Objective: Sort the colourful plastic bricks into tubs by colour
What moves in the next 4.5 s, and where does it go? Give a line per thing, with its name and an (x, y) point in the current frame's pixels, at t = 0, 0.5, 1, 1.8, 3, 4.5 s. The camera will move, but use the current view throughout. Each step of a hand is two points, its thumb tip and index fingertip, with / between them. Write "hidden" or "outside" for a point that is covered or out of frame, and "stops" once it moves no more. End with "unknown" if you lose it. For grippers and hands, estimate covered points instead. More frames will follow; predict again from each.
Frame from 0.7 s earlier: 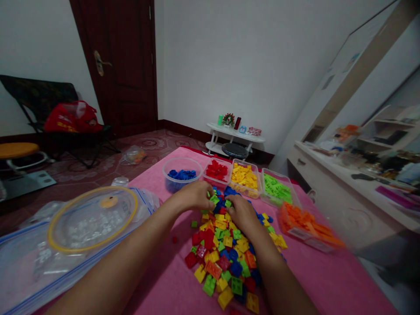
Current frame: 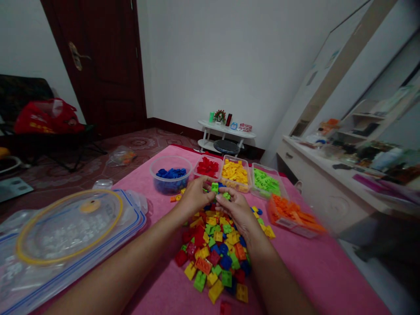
small green bricks: (215, 188) (222, 195) (263, 176) hidden hidden hidden
left hand: (213, 194)/(216, 181) (208, 197)/(219, 188) (201, 193)/(208, 185) (208, 202)/(214, 196) (223, 201)/(222, 197) (217, 207)/(222, 205)
right hand: (217, 195)/(219, 190) (220, 198)/(223, 195) (257, 177)/(262, 168) (257, 225)/(243, 215) (247, 212)/(241, 211) (244, 219)/(240, 215)

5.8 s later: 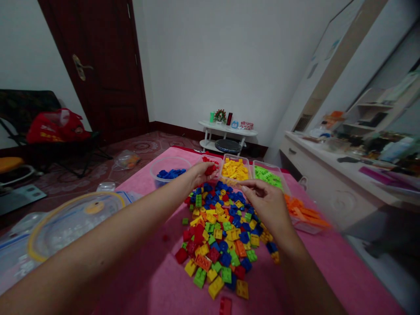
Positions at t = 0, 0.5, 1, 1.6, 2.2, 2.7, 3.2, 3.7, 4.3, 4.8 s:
handful of blue bricks: hidden hidden hidden (219, 208) (214, 205) (180, 172) hidden hidden hidden hidden
small blue bricks: hidden hidden hidden hidden hidden hidden (233, 213) (237, 208) (227, 197) (222, 198)
left hand: (216, 164)/(218, 164) (224, 190)/(235, 185) (232, 197)/(235, 192) (215, 211)/(221, 203) (228, 192)/(229, 203) (187, 168)/(186, 161) (201, 207)/(215, 203) (202, 208)/(215, 205) (227, 204)/(231, 197) (220, 202)/(230, 192)
right hand: (243, 187)/(239, 185) (250, 203)/(240, 189) (244, 211)/(235, 193) (229, 215)/(220, 207) (224, 200)/(219, 190) (225, 205)/(221, 201) (233, 216)/(225, 207) (235, 212)/(231, 206) (235, 194)/(230, 188) (236, 194)/(231, 188)

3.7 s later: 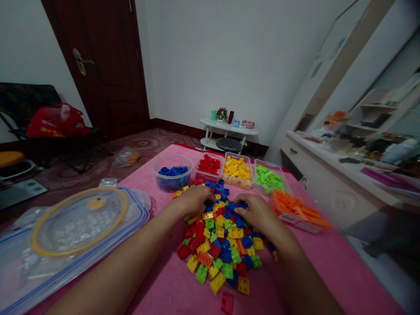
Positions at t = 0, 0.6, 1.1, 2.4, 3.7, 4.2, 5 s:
small blue bricks: (239, 206) (229, 195) (224, 195) hidden hidden hidden hidden
small green bricks: hidden hidden hidden hidden (222, 187) (222, 191) (254, 185)
left hand: (203, 205)/(217, 203) (229, 202)/(233, 195) (223, 199)/(232, 190) (198, 195)/(198, 190) (233, 192)/(232, 186) (235, 191)/(235, 187) (230, 199)/(233, 195)
right hand: (236, 210)/(232, 203) (237, 192)/(232, 186) (238, 192)/(234, 186) (227, 229)/(228, 224) (244, 186)/(249, 188) (226, 203)/(219, 191) (254, 191)/(258, 188)

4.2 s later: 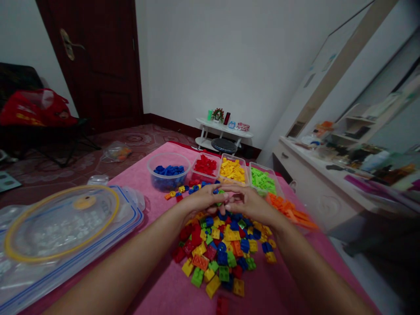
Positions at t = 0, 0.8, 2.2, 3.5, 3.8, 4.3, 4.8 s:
small green bricks: (220, 193) (251, 188) hidden hidden hidden hidden hidden
small yellow brick: hidden hidden hidden (237, 207) (239, 189) (232, 197) hidden
pile of mixed colourful bricks: (222, 243) (222, 243) (213, 238) (218, 238) (225, 236) stops
left hand: (234, 195)/(233, 190) (228, 201)/(230, 198) (218, 214)/(223, 211) (212, 214)/(219, 207) (222, 223)/(225, 219) (226, 199)/(230, 195) unknown
right hand: (225, 206)/(218, 194) (250, 194)/(254, 191) (240, 215)/(240, 206) (236, 209)/(232, 203) (235, 192)/(231, 191) (234, 200)/(228, 187) (247, 194)/(243, 184)

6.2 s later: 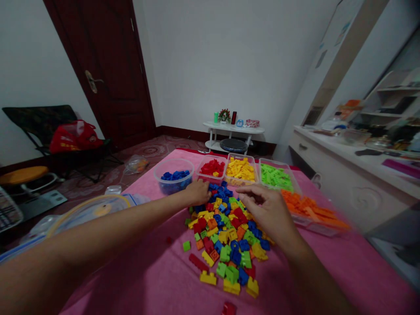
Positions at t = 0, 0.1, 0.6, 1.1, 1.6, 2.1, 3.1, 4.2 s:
pile of mixed colourful bricks: (226, 232) (226, 232) (228, 241) (222, 239) (222, 237) (221, 241) (222, 238) (228, 231)
left hand: (212, 192)/(210, 187) (214, 192)/(213, 186) (217, 222)/(234, 218) (177, 212)/(188, 198) (196, 202)/(204, 194) (174, 241)/(185, 213) (205, 211)/(200, 196) (202, 196)/(207, 191)
right hand: (243, 194)/(235, 192) (241, 195)/(233, 193) (239, 197)/(231, 196) (238, 199)/(229, 199) (236, 201)/(227, 199) (233, 202)/(225, 200) (234, 203)/(226, 202) (266, 222)/(264, 220)

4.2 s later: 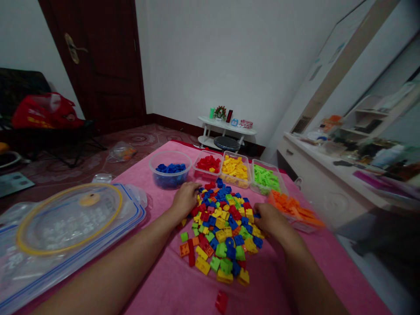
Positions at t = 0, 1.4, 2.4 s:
left hand: (198, 191)/(203, 187) (219, 205)/(214, 208) (192, 160)/(188, 148)
right hand: (257, 219)/(255, 217) (239, 229)/(230, 220) (232, 201)/(226, 202)

